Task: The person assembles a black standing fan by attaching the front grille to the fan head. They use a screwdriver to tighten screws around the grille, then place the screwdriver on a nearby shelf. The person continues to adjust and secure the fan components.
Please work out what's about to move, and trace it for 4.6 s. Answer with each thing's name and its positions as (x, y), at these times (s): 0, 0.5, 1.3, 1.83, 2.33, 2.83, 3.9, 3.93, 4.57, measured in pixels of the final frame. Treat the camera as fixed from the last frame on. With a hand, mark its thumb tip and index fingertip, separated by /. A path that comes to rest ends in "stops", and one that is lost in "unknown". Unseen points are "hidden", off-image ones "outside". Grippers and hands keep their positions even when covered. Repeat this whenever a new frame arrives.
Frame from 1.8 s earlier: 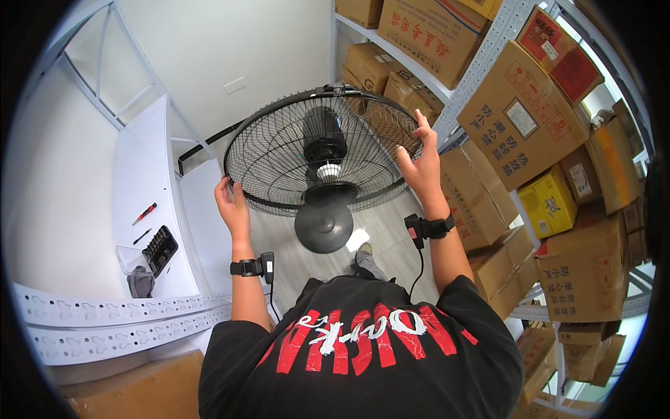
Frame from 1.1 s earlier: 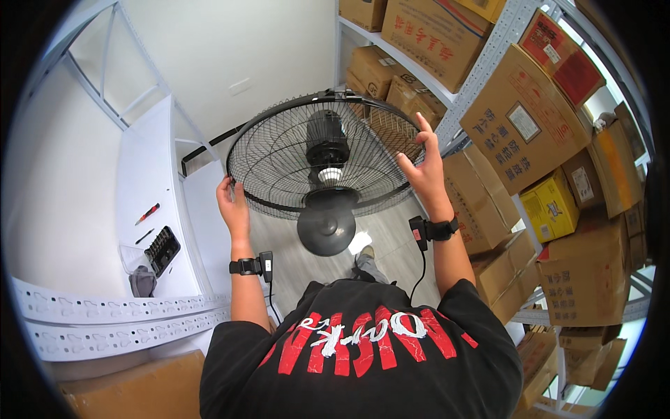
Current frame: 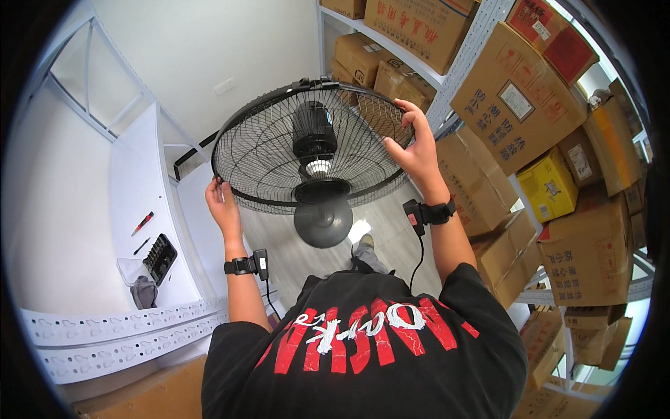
left hand: (224, 184)/(217, 180) (220, 182)/(214, 178) (217, 181)/(218, 177) (223, 196)/(225, 191) (271, 197)/(284, 186) (269, 200)/(280, 189) (263, 200)/(277, 188) stops
right hand: (387, 139)/(405, 127) (385, 139)/(402, 125) (387, 138)/(395, 103) (389, 140)/(398, 110) (399, 148)/(407, 110) (388, 161)/(400, 112) (380, 159)/(400, 118) stops

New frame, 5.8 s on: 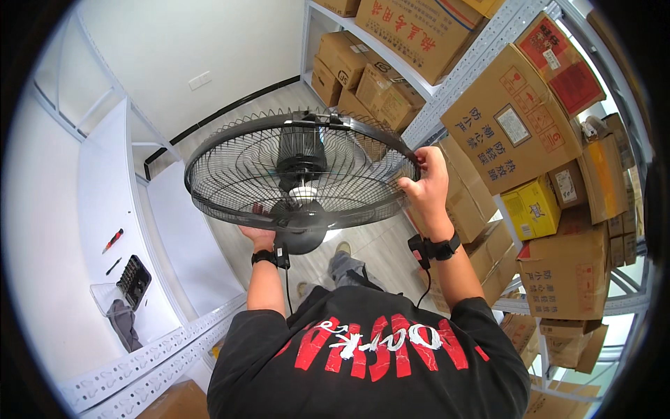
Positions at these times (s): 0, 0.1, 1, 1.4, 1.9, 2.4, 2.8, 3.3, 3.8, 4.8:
left hand: (234, 217)/(252, 204) (232, 218)/(251, 204) (231, 216)/(251, 206) (233, 218)/(252, 208) (234, 218)/(252, 207) (236, 215)/(251, 204) (238, 214)/(252, 207) (240, 215)/(253, 209) (241, 215)/(251, 213) (226, 212)/(236, 202)
right hand: (390, 180)/(417, 158) (388, 180)/(416, 158) (395, 198)/(412, 164) (374, 195)/(407, 152) (377, 182)/(412, 147) (378, 174)/(413, 152) (384, 180)/(415, 154) (410, 150)/(412, 149) (407, 148)/(412, 144) (391, 182)/(405, 126)

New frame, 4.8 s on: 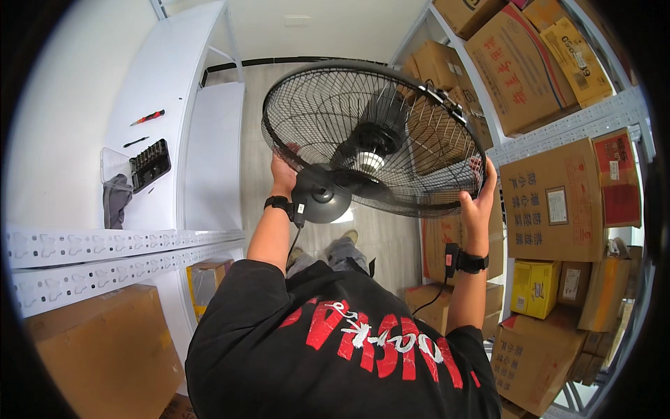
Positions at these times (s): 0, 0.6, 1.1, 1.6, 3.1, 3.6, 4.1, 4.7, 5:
black wire fan grille: (372, 141) (373, 145) (376, 145) (384, 149) (392, 149) (391, 149) (367, 144) (364, 140) (361, 137)
left hand: (274, 146)/(288, 142) (270, 100)/(272, 83) (268, 98)/(270, 76) (324, 101)/(314, 62) (354, 107)/(355, 58) (352, 102)/(355, 56) (344, 121)/(349, 59) (330, 106)/(329, 50) (320, 96)/(316, 41)
right hand: (455, 192)/(484, 154) (448, 190)/(479, 158) (444, 187)/(475, 156) (443, 186)/(473, 156) (419, 204)/(437, 188) (381, 220)/(382, 214) (366, 204)/(374, 194) (373, 207)/(378, 195) (370, 201)/(378, 185)

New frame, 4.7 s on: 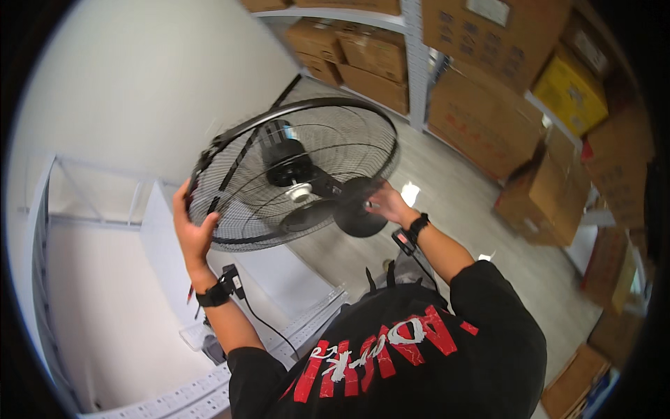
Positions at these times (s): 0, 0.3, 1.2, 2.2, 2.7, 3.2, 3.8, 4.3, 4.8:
left hand: (219, 212)/(190, 181) (207, 217)/(182, 184) (203, 215)/(178, 181) (206, 218)/(183, 177) (205, 219)/(183, 181) (198, 214)/(179, 182) (208, 217)/(185, 185) (217, 205)/(193, 179) (223, 211)/(195, 173)
right hand: (374, 194)/(374, 178) (368, 193)/(364, 173) (370, 202)/(366, 194) (372, 201)/(372, 197) (369, 196)/(363, 182) (373, 194)/(365, 181) (370, 193)/(363, 173) (374, 189)/(368, 169) (372, 193)/(372, 169)

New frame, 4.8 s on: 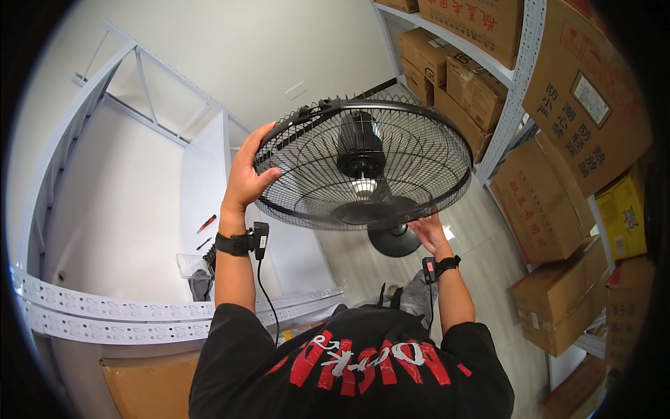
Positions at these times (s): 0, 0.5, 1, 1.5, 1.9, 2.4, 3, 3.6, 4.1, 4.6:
left hand: (285, 172)/(272, 125) (289, 175)/(274, 127) (281, 169)/(266, 126) (277, 166)/(264, 124) (274, 168)/(262, 127) (275, 167)/(260, 126) (290, 178)/(271, 126) (294, 179)/(276, 128) (297, 180)/(279, 129) (298, 187)/(279, 129)
right hand: (417, 220)/(427, 198) (421, 214)/(428, 198) (416, 213)/(418, 205) stops

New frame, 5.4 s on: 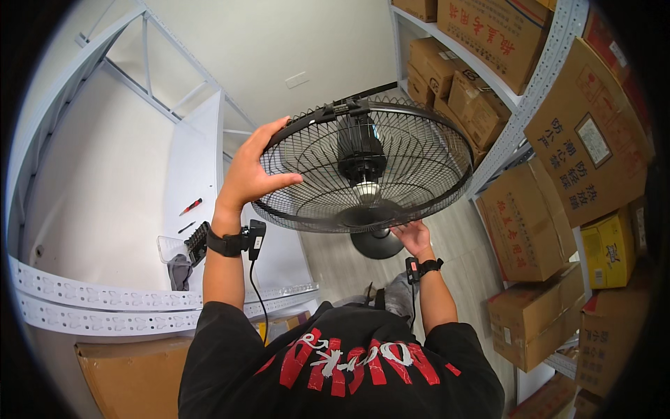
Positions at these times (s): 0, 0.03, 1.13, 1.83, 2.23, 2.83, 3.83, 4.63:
left hand: (302, 179)/(288, 120) (302, 178)/(287, 121) (296, 158)/(287, 126) (287, 140)/(290, 133) (283, 138)/(289, 131) (280, 137)/(285, 123) (318, 153)/(321, 110) (340, 169)/(333, 119)

